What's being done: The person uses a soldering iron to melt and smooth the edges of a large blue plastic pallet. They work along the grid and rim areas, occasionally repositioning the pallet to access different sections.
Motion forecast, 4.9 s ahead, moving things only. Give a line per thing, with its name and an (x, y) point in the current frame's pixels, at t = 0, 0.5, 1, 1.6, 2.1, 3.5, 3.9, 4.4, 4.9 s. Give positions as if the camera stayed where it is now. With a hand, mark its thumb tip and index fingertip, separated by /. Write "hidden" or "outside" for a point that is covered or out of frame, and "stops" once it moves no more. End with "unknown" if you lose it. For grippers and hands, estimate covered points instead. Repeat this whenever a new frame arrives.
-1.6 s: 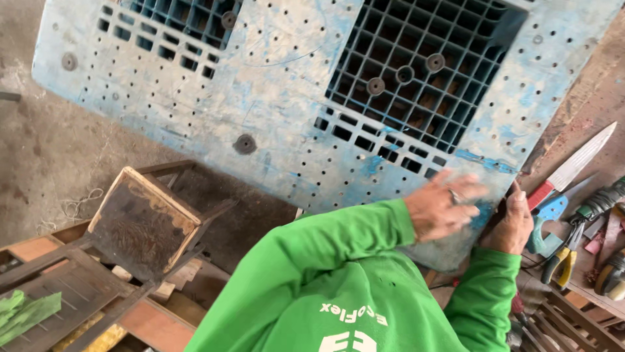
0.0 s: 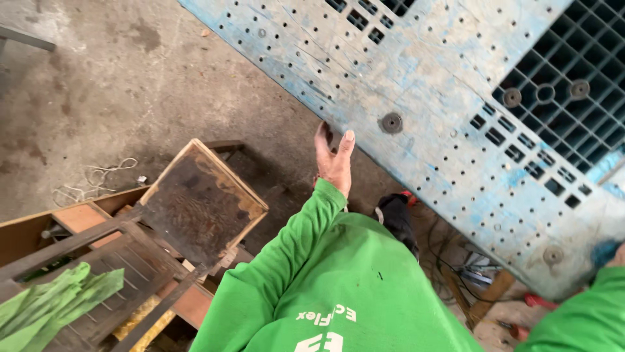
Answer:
large blue plastic pallet: (459, 98) (444, 71) (437, 57) (555, 50) (583, 43) outside (421, 13) (495, 18) (485, 33)
left hand: (350, 134)/(323, 126) (350, 114)/(340, 106) (314, 99)/(322, 98) (398, 22)/(375, 26) outside (509, 166)/(474, 150) (447, 157)/(405, 140) (430, 157)/(388, 141) (434, 152)/(406, 134)

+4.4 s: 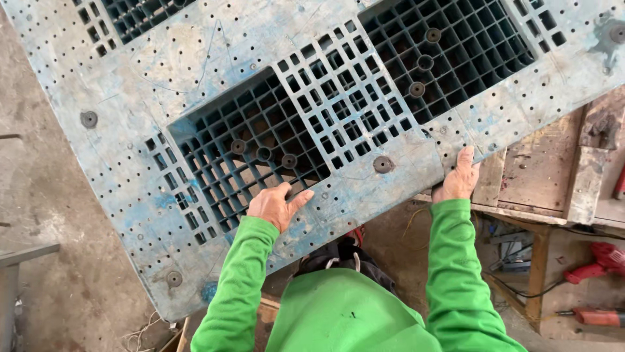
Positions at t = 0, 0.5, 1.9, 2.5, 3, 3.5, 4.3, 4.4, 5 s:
large blue plastic pallet: (283, 98) (292, 113) (345, 179) (359, 150) (400, 163) (396, 163) (330, 145) (330, 140) (326, 145)
left hand: (310, 198)/(285, 204) (310, 193)/(292, 191) (319, 166)/(316, 170) (276, 274)/(275, 272) (322, 263)/(326, 258) (321, 249)/(325, 239) (237, 277)/(263, 248) (233, 275)/(258, 245) (227, 261)/(250, 240)
right hand: (471, 152)/(467, 140) (461, 155)/(457, 150) (396, 134)/(395, 134) (383, 138)/(395, 137) (388, 140)/(397, 135) (379, 137)/(394, 139) (398, 131)/(417, 140) (401, 132)/(419, 141) (410, 152)/(428, 168)

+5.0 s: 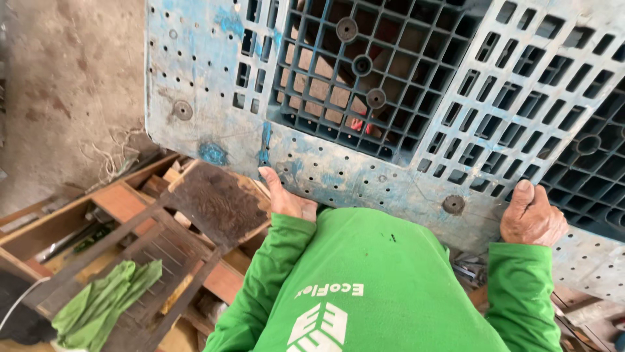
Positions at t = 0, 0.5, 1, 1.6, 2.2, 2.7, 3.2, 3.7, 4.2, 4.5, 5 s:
large blue plastic pallet: (430, 103) (442, 110) (440, 97) (444, 140) stops
soldering iron with green and black handle: hidden hidden hidden hidden hidden hidden outside outside (558, 177) (541, 165) (539, 157)
left hand: (266, 175)/(293, 159) (392, 184)/(384, 155) (589, 97)/outside outside outside outside outside (467, 178)/(470, 168) (462, 100)/(445, 114) (470, 110)/(462, 120) (471, 108)/(468, 119)
right hand: (525, 190)/(522, 212) (532, 184)/(530, 198) (537, 192)/(534, 204) outside outside unknown

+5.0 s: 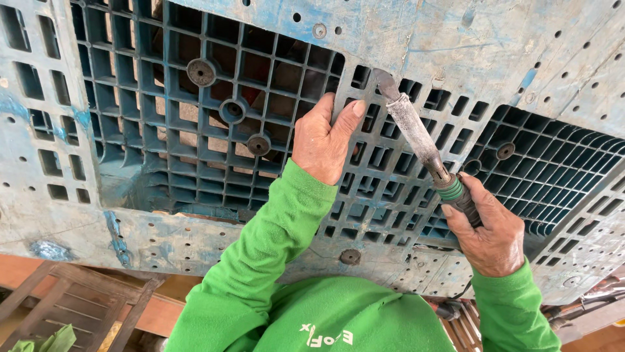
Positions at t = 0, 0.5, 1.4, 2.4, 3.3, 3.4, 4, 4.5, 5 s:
soldering iron with green and black handle: (430, 158) (433, 151) (434, 157) (427, 155) (421, 151) (421, 150) (420, 144) (429, 134) (424, 131)
left hand: (362, 103)/(360, 114) (356, 101)/(361, 110) (354, 92)/(359, 117) (351, 97)/(344, 119) (339, 85)/(334, 96) (337, 90)/(336, 101) (346, 94)/(354, 115) (332, 90)/(341, 104) (335, 89)/(349, 94)
right hand: (445, 207)/(466, 174) (447, 198)/(468, 160) (444, 207)/(464, 173) (441, 204)/(463, 168) (433, 203)/(451, 169) (433, 204)/(450, 170) (429, 199)/(450, 161) (447, 189)/(464, 143) (438, 182)/(457, 144)

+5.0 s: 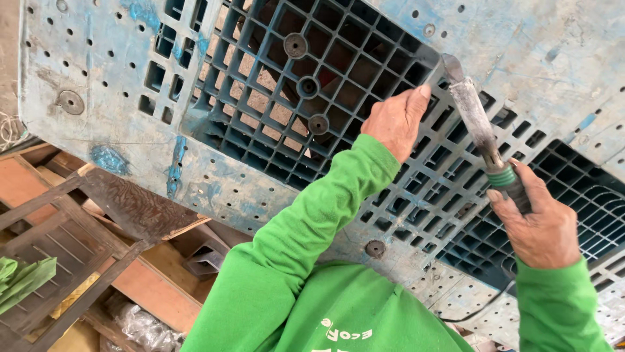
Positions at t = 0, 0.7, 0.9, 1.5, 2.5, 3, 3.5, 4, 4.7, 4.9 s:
soldering iron with green and black handle: (486, 145) (486, 146) (497, 141) (501, 136) (500, 144) (506, 136) (504, 137) (497, 139) (489, 136) (492, 136)
left hand: (426, 87)/(424, 98) (418, 84)/(410, 111) (415, 84)/(411, 106) (411, 85)/(406, 115) (411, 85)/(408, 113) (409, 83)/(403, 117) (412, 84)/(404, 114) (414, 77)/(405, 106) (421, 62)/(416, 82) (430, 69)/(425, 90)
right hand: (492, 193)/(517, 161) (493, 197)/(514, 165) (510, 194)/(530, 157) (517, 188)/(537, 144) (515, 196)/(535, 162) (522, 187)/(543, 147) (517, 188)/(539, 151) (511, 193)/(531, 161) (493, 187)/(518, 159) (492, 186)/(514, 171)

